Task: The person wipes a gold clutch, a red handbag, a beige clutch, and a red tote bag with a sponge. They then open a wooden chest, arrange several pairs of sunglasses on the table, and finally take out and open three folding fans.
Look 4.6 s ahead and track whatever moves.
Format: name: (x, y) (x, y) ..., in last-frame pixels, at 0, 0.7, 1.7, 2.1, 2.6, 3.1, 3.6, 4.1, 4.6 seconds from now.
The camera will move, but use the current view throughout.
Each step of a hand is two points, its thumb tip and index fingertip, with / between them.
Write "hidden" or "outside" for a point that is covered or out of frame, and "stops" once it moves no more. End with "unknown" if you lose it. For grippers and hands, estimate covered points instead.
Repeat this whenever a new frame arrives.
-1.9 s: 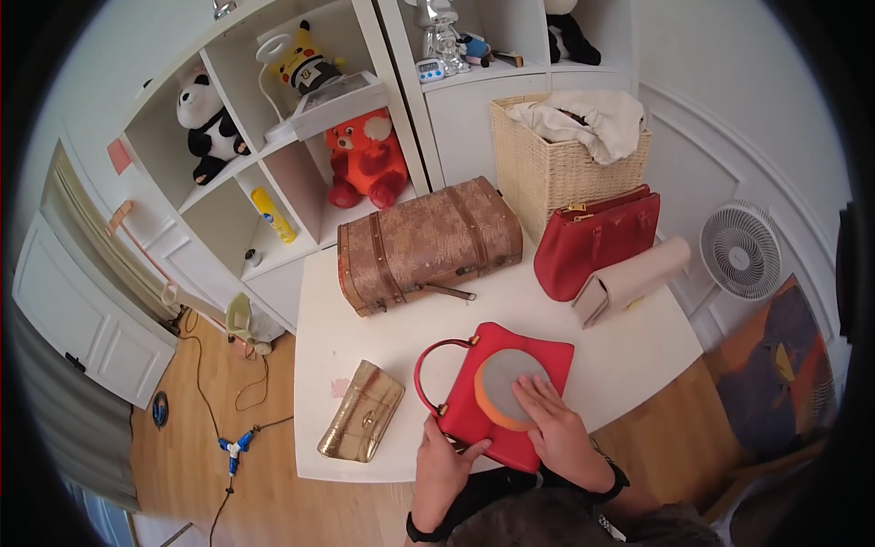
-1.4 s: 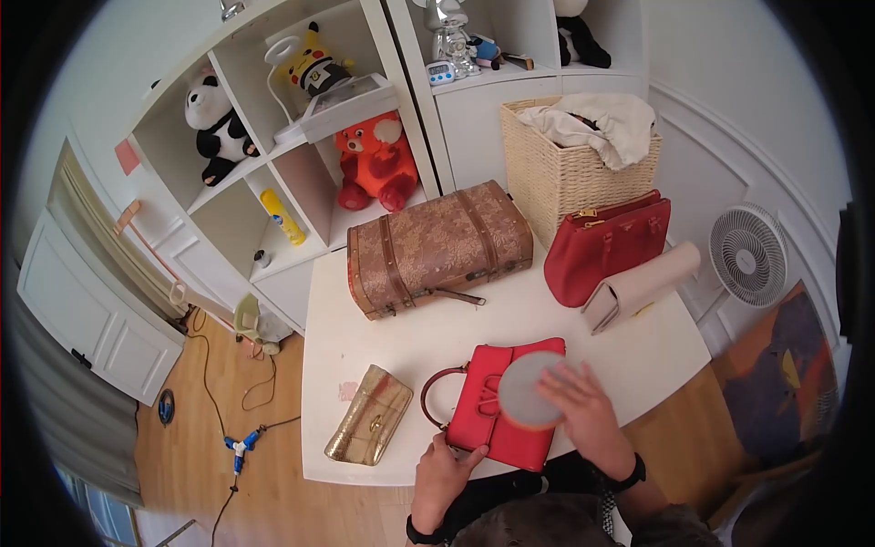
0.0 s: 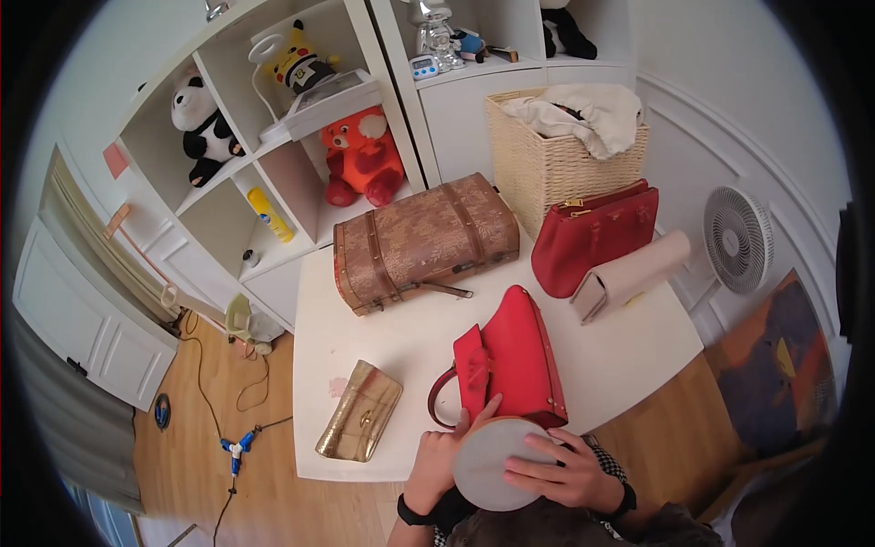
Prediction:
bright red top-handle handbag: (510, 364) (508, 374) (514, 400) (509, 400) (507, 390) (503, 392) (490, 402) (484, 397) (477, 420)
round orange and gray sponge: (503, 464) (548, 370) (553, 342) (566, 338) (582, 340) (580, 365) (562, 359) (568, 355) (556, 397)
left hand: (478, 444)/(490, 397) (468, 439)/(475, 402) (467, 442)/(491, 414) (497, 458)/(492, 457) (506, 442)/(487, 426) (473, 453)/(461, 428) (458, 445)/(440, 425) (447, 439)/(434, 419) (456, 481)/(445, 458)
right hand: (533, 481)/(510, 472) (564, 406)/(558, 371) (580, 373)/(562, 339) (582, 370)/(576, 330) (590, 372)/(588, 334) (590, 389)/(590, 370) (567, 386)/(567, 369) (575, 386)/(570, 363) (585, 412)/(565, 383)

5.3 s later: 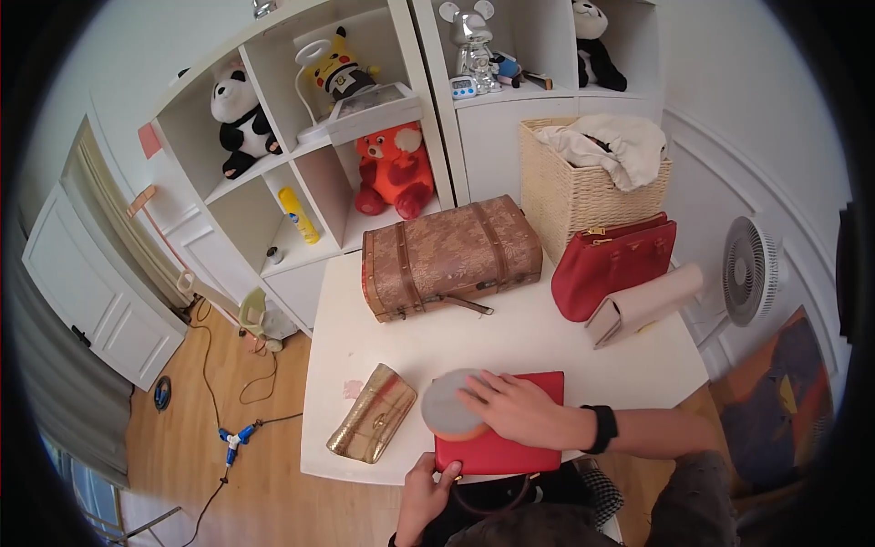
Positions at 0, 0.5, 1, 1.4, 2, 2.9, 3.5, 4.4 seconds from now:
bright red top-handle handbag: (500, 427) (508, 418) (506, 422) (501, 419) (505, 419) (505, 414) (482, 410) (486, 425)
round orange and gray sponge: (458, 403) (458, 407) (462, 390) (561, 372) (600, 393) stops
left hand: (459, 463)/(446, 464) (475, 458)/(457, 452) (479, 464)/(452, 444) (472, 482)/(458, 442) (464, 481)/(469, 440) (473, 479)/(468, 437) (454, 456)/(430, 421) (374, 455)/(342, 435)
right hand: (490, 412)/(464, 391) (486, 407)/(458, 387) (502, 396)/(472, 372) (592, 389)/(573, 359) (618, 412)/(613, 381) (554, 456)/(536, 422) (543, 422)/(530, 390) (536, 400)/(525, 376)

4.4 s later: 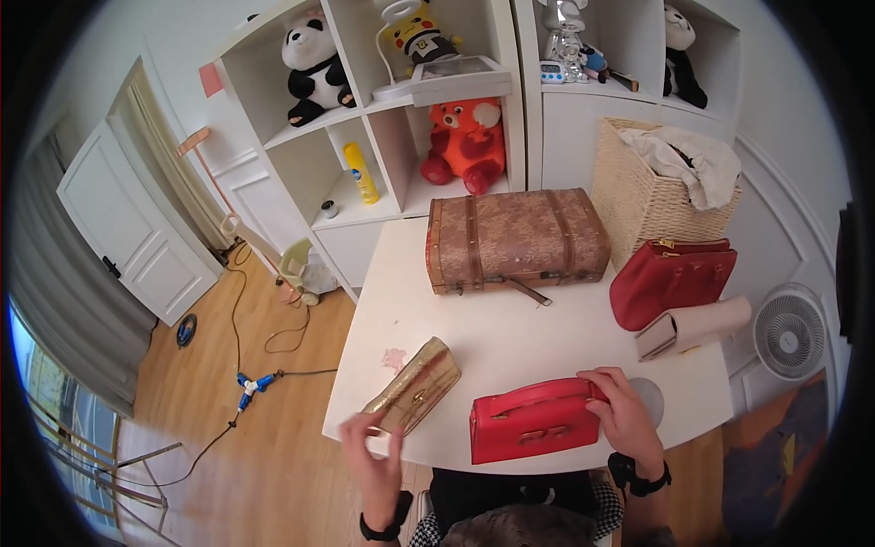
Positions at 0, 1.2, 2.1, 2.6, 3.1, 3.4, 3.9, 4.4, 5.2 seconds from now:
bright red top-handle handbag: (536, 420) (542, 421) (541, 408) (543, 406) (542, 426) (543, 427) (542, 425) (546, 399) (552, 403)
gold clutch: (413, 388) (405, 329) stops
left hand: (412, 433)/(383, 408) (475, 434)/(449, 379) (517, 442)/(468, 391) (489, 422)/(500, 400) (467, 424)/(461, 426) (451, 424)/(442, 428) (456, 457)/(447, 433) (518, 465)/(534, 433) (525, 463)/(546, 434)
right hand: (589, 402)/(584, 376) (587, 402)/(587, 375) (548, 420)/(546, 391) (533, 448)/(553, 419) (543, 461)/(556, 441) (553, 467)/(572, 446) (568, 450)/(573, 434) (575, 435)/(573, 414) (645, 428)/(656, 400)

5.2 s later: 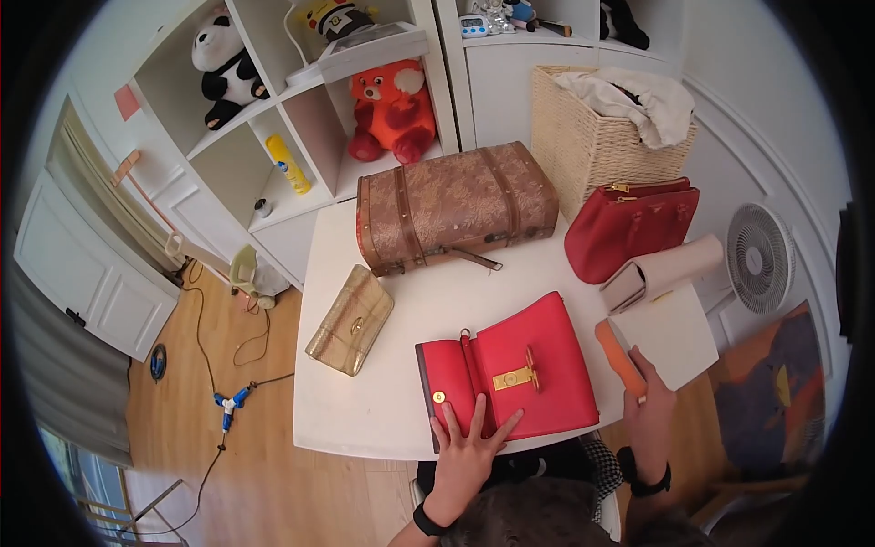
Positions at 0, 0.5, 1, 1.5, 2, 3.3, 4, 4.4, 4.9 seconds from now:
round orange and gray sponge: (621, 360) (503, 401) (457, 378) (475, 416) (450, 388) (502, 447) (598, 389) (579, 392) (547, 455)
left hand: (503, 443)/(519, 410) (490, 458)/(496, 424) (499, 457)/(499, 436) (493, 465)/(474, 434) (462, 426)/(420, 384) (456, 440)/(428, 393) (495, 446)/(511, 415) (485, 441)/(489, 412) (501, 429)/(490, 416)
right hand: (626, 389)/(633, 358) (532, 414)/(526, 387) (489, 403)/(484, 370) (507, 431)/(497, 398) (471, 417)/(465, 374) (535, 458)/(511, 436) (616, 408)/(597, 388) (594, 419)/(577, 398) (580, 464)/(542, 464)

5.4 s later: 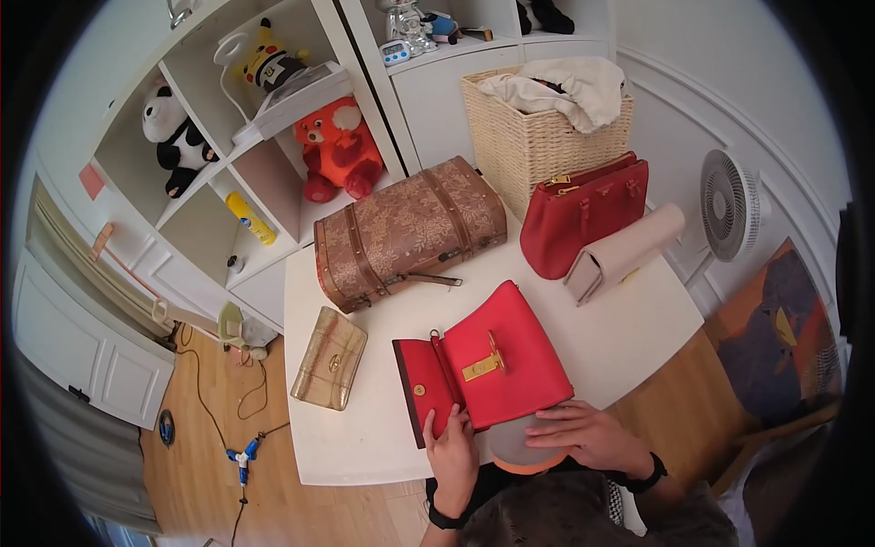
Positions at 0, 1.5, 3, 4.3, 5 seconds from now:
bright red top-handle handbag: (492, 364) (481, 374) (463, 401) (469, 425) (467, 425)
round orange and gray sponge: (528, 439) (576, 350) (566, 339) (543, 354) (540, 364)
left hand: (469, 424)/(464, 417) (464, 433)/(441, 410) (443, 470)/(458, 454) (454, 476)/(428, 450) (413, 459)/(412, 466)
right hand: (564, 444)/(528, 441) (604, 372)/(586, 344) (571, 367)/(574, 342) (558, 386)/(555, 351) (552, 393)/(550, 360)

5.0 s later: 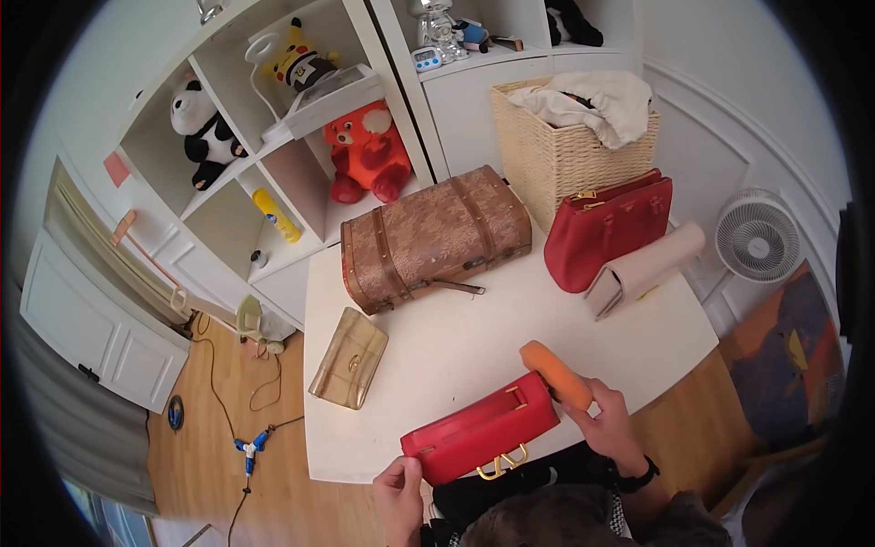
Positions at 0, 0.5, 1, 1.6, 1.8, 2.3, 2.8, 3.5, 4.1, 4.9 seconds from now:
bright red top-handle handbag: (481, 432) (481, 435) (473, 431) (473, 441) (472, 439) (463, 414) (457, 408) (445, 412) (443, 410) (450, 407)
round orange and gray sponge: (556, 376) (555, 385) (546, 390) (420, 407) (478, 374) (566, 376) stops
left hand: (425, 461)/(424, 468) (451, 468)/(399, 442) (438, 478)/(417, 463) (427, 481)/(428, 475) (427, 485)/(420, 473) (431, 459)/(408, 433) (434, 441)/(398, 418) (435, 429)/(393, 409) (439, 436)/(386, 410) (442, 457)/(385, 398)
right hand: (566, 405)/(566, 373) (567, 409)/(563, 377) (582, 400)/(556, 371) (459, 399)/(428, 399) (508, 374)/(494, 370) (585, 398)/(570, 371) (496, 395)/(470, 318) (470, 406)/(464, 349) (471, 409)/(456, 334) (486, 426)/(475, 345)

